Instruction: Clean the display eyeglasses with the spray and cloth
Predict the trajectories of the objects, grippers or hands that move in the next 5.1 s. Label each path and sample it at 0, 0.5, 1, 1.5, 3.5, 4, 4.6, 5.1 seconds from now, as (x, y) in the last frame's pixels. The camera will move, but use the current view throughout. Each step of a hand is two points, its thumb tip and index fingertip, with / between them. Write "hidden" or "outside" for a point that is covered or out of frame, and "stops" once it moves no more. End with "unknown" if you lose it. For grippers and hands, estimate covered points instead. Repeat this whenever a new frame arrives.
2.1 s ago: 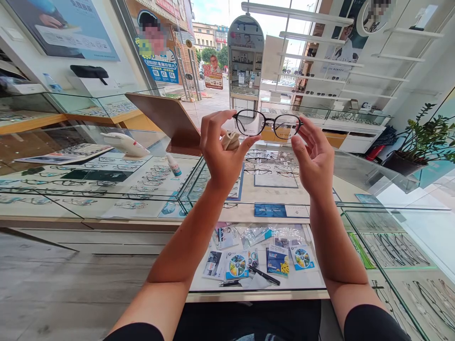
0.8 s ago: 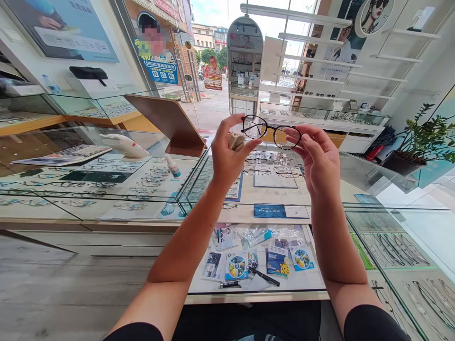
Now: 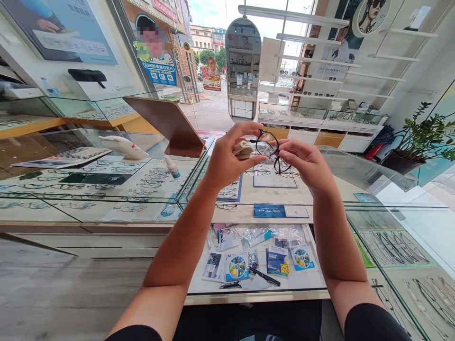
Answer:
black round eyeglasses: (275, 153) (296, 140) (313, 155) (307, 158) (311, 170) stops
brown tortoiseshell round eyeglasses: (283, 173) (283, 173) (283, 173) (283, 173) hidden (270, 175) (261, 183) (264, 186)
beige cleaning cloth: (242, 150) (228, 159) (230, 165) (229, 163) hidden (227, 174) stops
left hand: (269, 161)/(261, 129) (244, 146)/(238, 136) (235, 163)/(231, 166) (234, 163)/(229, 169) (234, 162)/(234, 160) (245, 170)/(246, 175) (261, 188)/(258, 188) (263, 191)/(259, 191)
right hand: (279, 153)/(276, 155) (298, 138)/(299, 141) (320, 147)/(318, 150) (316, 149)/(316, 154) unknown

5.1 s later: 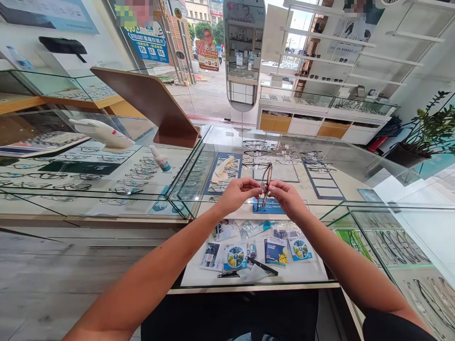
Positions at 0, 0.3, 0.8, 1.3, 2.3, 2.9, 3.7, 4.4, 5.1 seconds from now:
brown tortoiseshell round eyeglasses: (267, 186) (271, 184) (271, 188) (277, 181) (302, 166) (288, 172) (268, 186) (271, 184) (277, 178)
small white spray bottle: (160, 158) (160, 158) (160, 158) (160, 158) (165, 162) (166, 154) (243, 184) (250, 195) (218, 167)
left hand: (266, 191)/(260, 189) (258, 185)/(253, 187) (234, 164)/(240, 171) (256, 176)/(255, 183) (186, 156)/(177, 147) (177, 156)/(171, 150) (249, 169)/(249, 190) (259, 179)/(254, 199) (223, 156)/(222, 166)
right hand: (269, 187)/(268, 190) (274, 185)/(275, 189) (274, 188)/(272, 192) (280, 182)/(278, 183) (304, 169)/(301, 167) (288, 174)/(289, 172) (268, 189)/(272, 192) (273, 187)/(276, 189) (280, 181)/(281, 183)

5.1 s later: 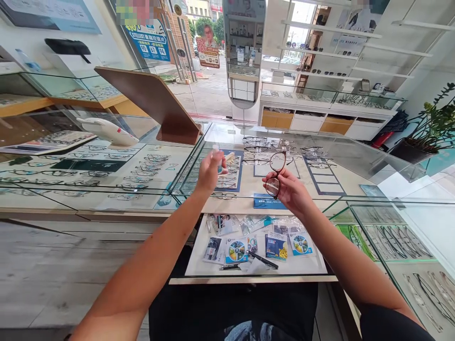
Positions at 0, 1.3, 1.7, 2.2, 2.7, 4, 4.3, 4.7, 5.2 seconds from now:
brown tortoiseshell round eyeglasses: (276, 173) (276, 176) (275, 176) (275, 178) (274, 178) (276, 172) (284, 132) (280, 121) (279, 126)
beige cleaning cloth: (230, 162) (223, 164) (223, 164) (224, 165) (211, 170) (232, 169) (251, 152) (254, 153) (256, 170)
small white spray bottle: (218, 162) (157, 160) stops
left hand: (222, 152)/(222, 162) (222, 167)/(215, 166) (217, 168)/(216, 172) (220, 168)/(215, 172) (198, 153)/(193, 155) (232, 150)/(232, 156) (254, 123)/(252, 127) (261, 124)/(254, 124) (273, 137)/(257, 143)
right hand: (277, 175)/(279, 177) (278, 176)/(280, 179) (277, 178)/(280, 180) (277, 179)/(279, 180) (276, 180)/(279, 181) (278, 171)/(281, 174) (287, 131)/(285, 135) (283, 120)/(283, 124) (281, 128)/(282, 131)

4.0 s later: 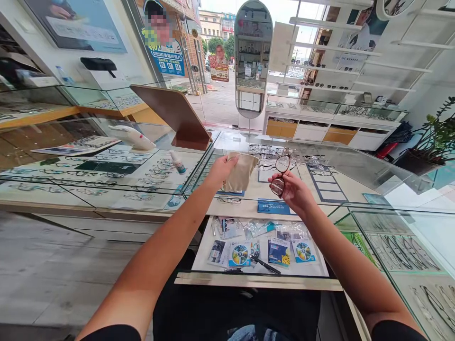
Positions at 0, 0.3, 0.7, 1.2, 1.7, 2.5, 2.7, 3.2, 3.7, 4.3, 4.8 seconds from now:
brown tortoiseshell round eyeglasses: (280, 175) (287, 139) (284, 130) (283, 134) (287, 134) (287, 131) (287, 130) (286, 132) (285, 131) (283, 127) (284, 126)
beige cleaning cloth: (240, 171) (259, 155) (263, 157) (264, 168) (267, 169) (269, 160) (268, 159) (272, 165) (272, 161) (265, 164) (270, 158)
left hand: (240, 155)/(240, 161) (261, 132)/(259, 135) (268, 133)/(262, 132) (278, 144)/(264, 149) (287, 153)/(277, 146) (291, 150)/(284, 147) (286, 140)/(282, 139) (284, 139)/(285, 150) (295, 158)/(285, 148) (278, 133)/(283, 142) (294, 157)/(285, 142)
right hand: (282, 175)/(285, 177) (290, 139)/(288, 142) (287, 130)/(286, 133) (285, 136)/(286, 139) (289, 136)/(285, 138) (285, 131)/(273, 130) (281, 133)/(270, 131) (288, 133)/(279, 132) (286, 134)/(275, 132) (285, 127)/(272, 130) (287, 127)/(273, 132)

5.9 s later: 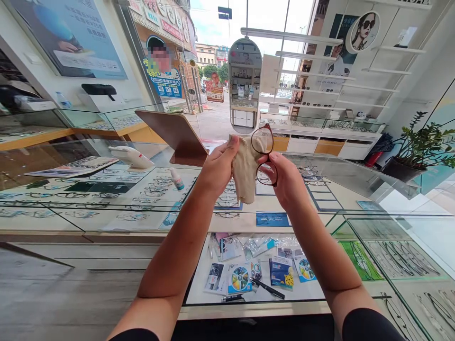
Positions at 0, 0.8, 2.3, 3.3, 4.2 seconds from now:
brown tortoiseshell round eyeglasses: (264, 156) (263, 166) (260, 167) (262, 167) (263, 165)
left hand: (242, 132)/(249, 149) (255, 148)/(254, 156) (256, 140)/(257, 150) (266, 150)/(257, 150) (271, 159)/(262, 158)
right hand: (268, 154)/(262, 160) (261, 161)/(256, 172) (256, 166)/(254, 179) (259, 164)/(254, 173) (262, 161)/(257, 170)

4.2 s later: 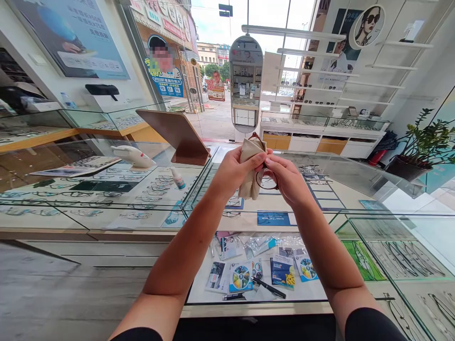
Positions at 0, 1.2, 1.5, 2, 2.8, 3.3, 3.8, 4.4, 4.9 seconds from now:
brown tortoiseshell round eyeglasses: (263, 164) (263, 163) (262, 165) (260, 164) (262, 165) (258, 168) (260, 163) (272, 155) (273, 151)
beige cleaning cloth: (251, 168) (251, 169) (251, 170) (247, 171) (249, 170) (246, 171) (250, 171) (264, 172) (259, 169)
left hand: (271, 158)/(262, 157) (271, 156)/(268, 155) (270, 160)/(259, 155) (267, 155)/(256, 150) (253, 146)/(249, 155) (268, 158)/(251, 153) (242, 129)/(249, 148) (263, 149)/(264, 155) (265, 151)/(270, 153)
right hand: (262, 160)/(257, 169) (264, 159)/(258, 170) (262, 160)/(257, 172) (259, 160)/(254, 175) (262, 159)/(259, 176) (257, 163)/(251, 176) (260, 157)/(255, 169) (275, 149)/(269, 161) (276, 147)/(270, 154)

